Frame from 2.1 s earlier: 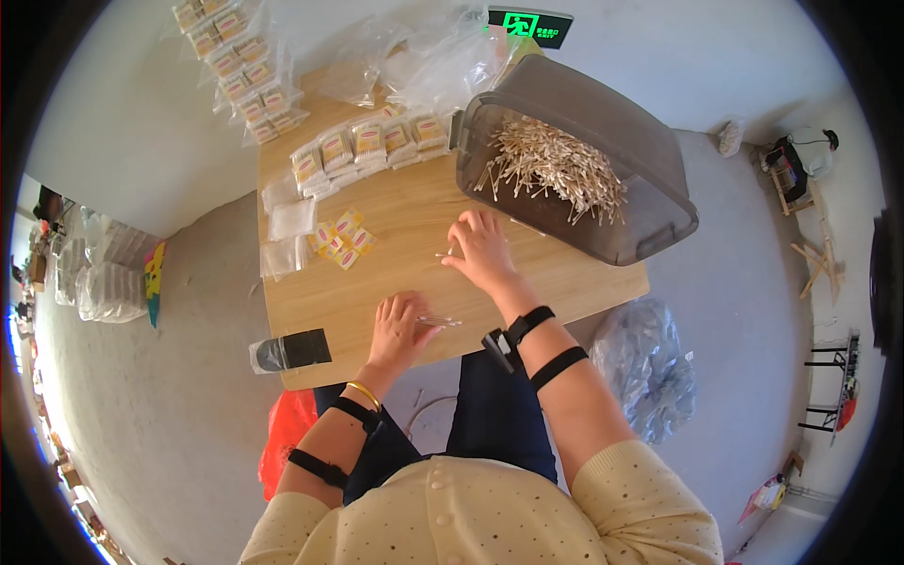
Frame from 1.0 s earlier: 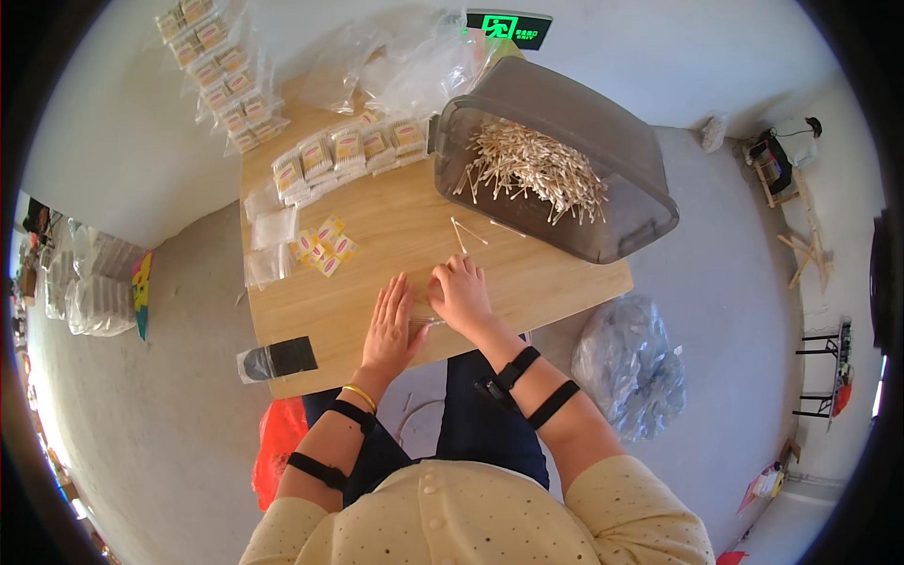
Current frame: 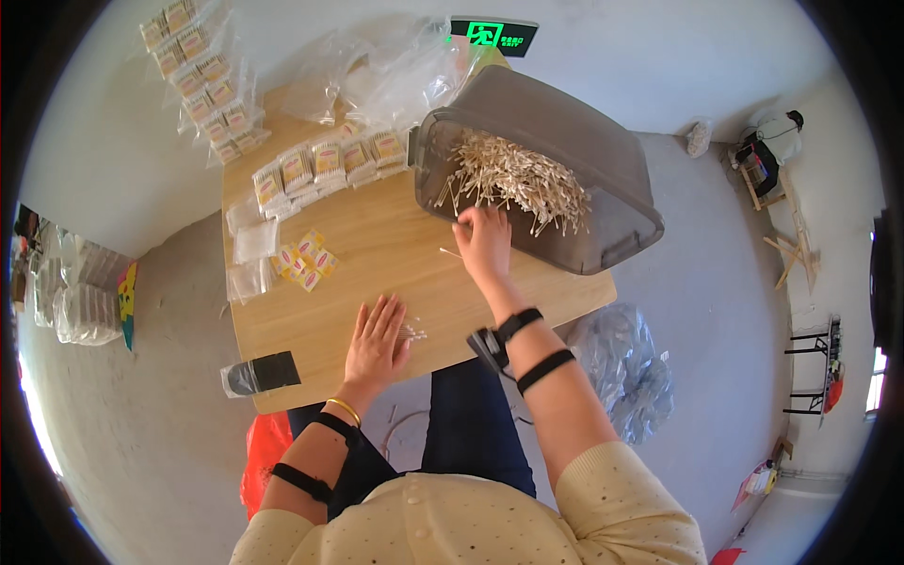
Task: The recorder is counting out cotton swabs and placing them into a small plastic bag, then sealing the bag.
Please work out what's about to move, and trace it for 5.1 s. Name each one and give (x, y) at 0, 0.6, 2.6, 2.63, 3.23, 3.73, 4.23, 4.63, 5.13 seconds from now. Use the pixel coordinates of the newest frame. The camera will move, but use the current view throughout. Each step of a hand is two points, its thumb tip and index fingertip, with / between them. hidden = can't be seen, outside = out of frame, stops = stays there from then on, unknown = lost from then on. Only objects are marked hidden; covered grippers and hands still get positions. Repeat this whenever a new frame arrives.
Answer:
right hand: (460, 229)/(465, 227) (486, 254)/(491, 253) (447, 263)/(450, 259) (446, 269)/(448, 266) (448, 205)/(464, 206) (470, 203)/(478, 198) (425, 301)/(419, 294) (451, 294)/(444, 283) (425, 285)/(417, 266)

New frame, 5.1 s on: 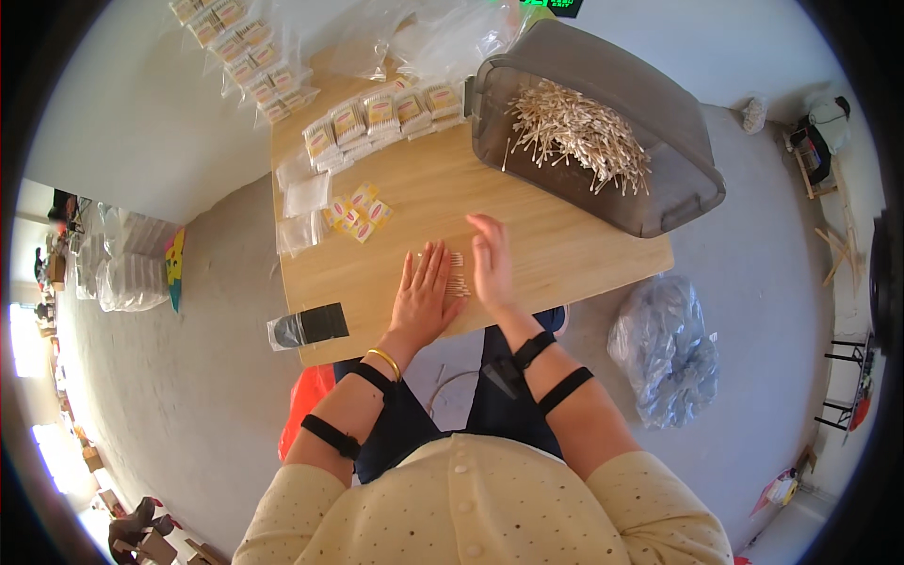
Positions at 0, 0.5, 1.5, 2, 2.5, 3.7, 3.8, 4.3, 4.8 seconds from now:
left hand: (464, 298)/(446, 251) (465, 285)/(445, 238) (433, 303)/(400, 257) (433, 302)/(403, 257) (436, 303)/(406, 260) (435, 304)/(409, 262) (435, 304)/(409, 262) (451, 301)/(414, 255) (438, 274)/(414, 246)
right hand: (477, 238)/(469, 219) (498, 247)/(491, 227) (459, 308)/(448, 287) (458, 299)/(452, 281) (457, 289)/(449, 275) (459, 264)/(449, 254) (459, 263)/(448, 253) (463, 293)/(468, 247) (446, 293)/(453, 248)

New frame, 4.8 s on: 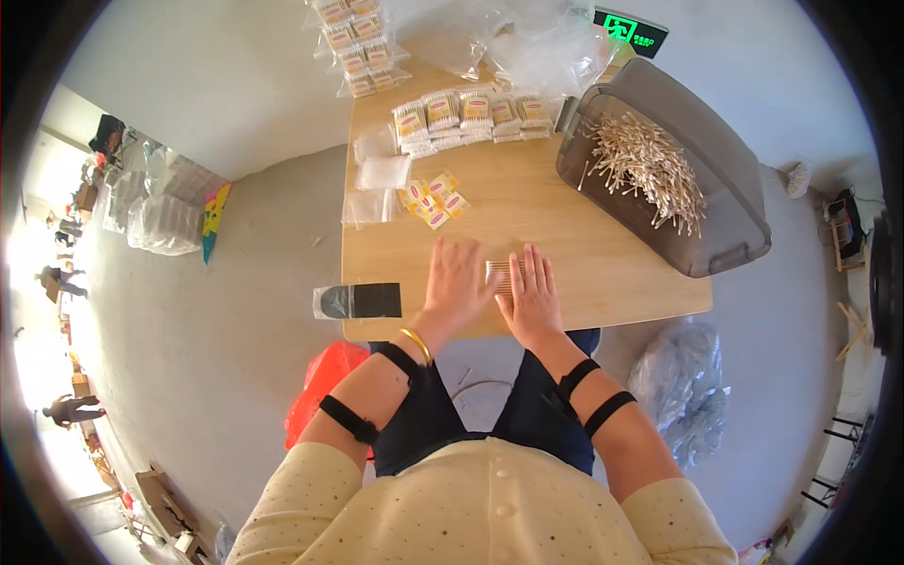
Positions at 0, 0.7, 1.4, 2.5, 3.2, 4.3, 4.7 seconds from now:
bunch of cotton swabs: (503, 275) (506, 278) (495, 279) hidden (425, 291) (355, 301) (345, 302)
yellow and white label card: (455, 205) (460, 205) (455, 284) (420, 285) (393, 278) (345, 299) (343, 298)
left hand: (498, 276)/(478, 245) (466, 216)/(457, 198) (453, 281)/(454, 272) (422, 288)/(425, 299) (401, 276)/(387, 281) (363, 299)/(356, 298) (356, 297)/(349, 289)
right hand: (500, 296)/(516, 254) (496, 300)/(514, 258) (515, 283)/(524, 246) unknown

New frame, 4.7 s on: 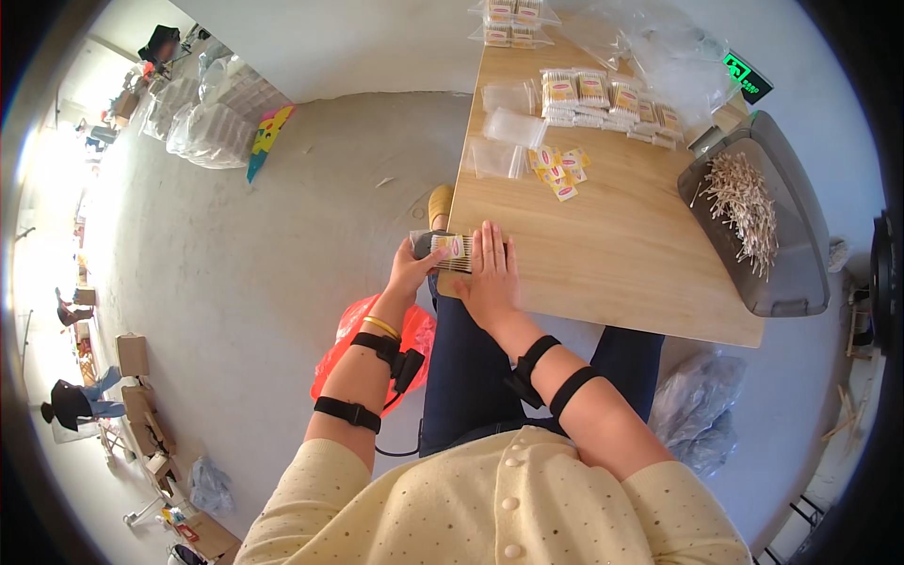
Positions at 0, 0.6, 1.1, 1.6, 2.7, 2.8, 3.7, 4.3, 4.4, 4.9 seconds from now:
handful of loose cotton swabs: hidden hidden (719, 201) (717, 202) (626, 253) (620, 257) (616, 270) (606, 274) stops
left hand: (444, 248)/(434, 238) (409, 244)/(381, 229) (509, 294)/(499, 258) (521, 299)/(514, 263) (584, 284)/(594, 243) (565, 276)/(577, 242) (582, 261)/(582, 257) (568, 269)/(569, 262) (568, 264)/(569, 248) (566, 276)/(568, 265)
right hand: (455, 281)/(480, 230) (618, 253)/(636, 234) (688, 185)/(725, 201) (705, 201)/(718, 201) (638, 289)/(646, 264) (644, 291)/(647, 267) (653, 293)/(658, 290) (629, 292)/(638, 275) (627, 291)/(635, 269) (628, 283)/(632, 279)

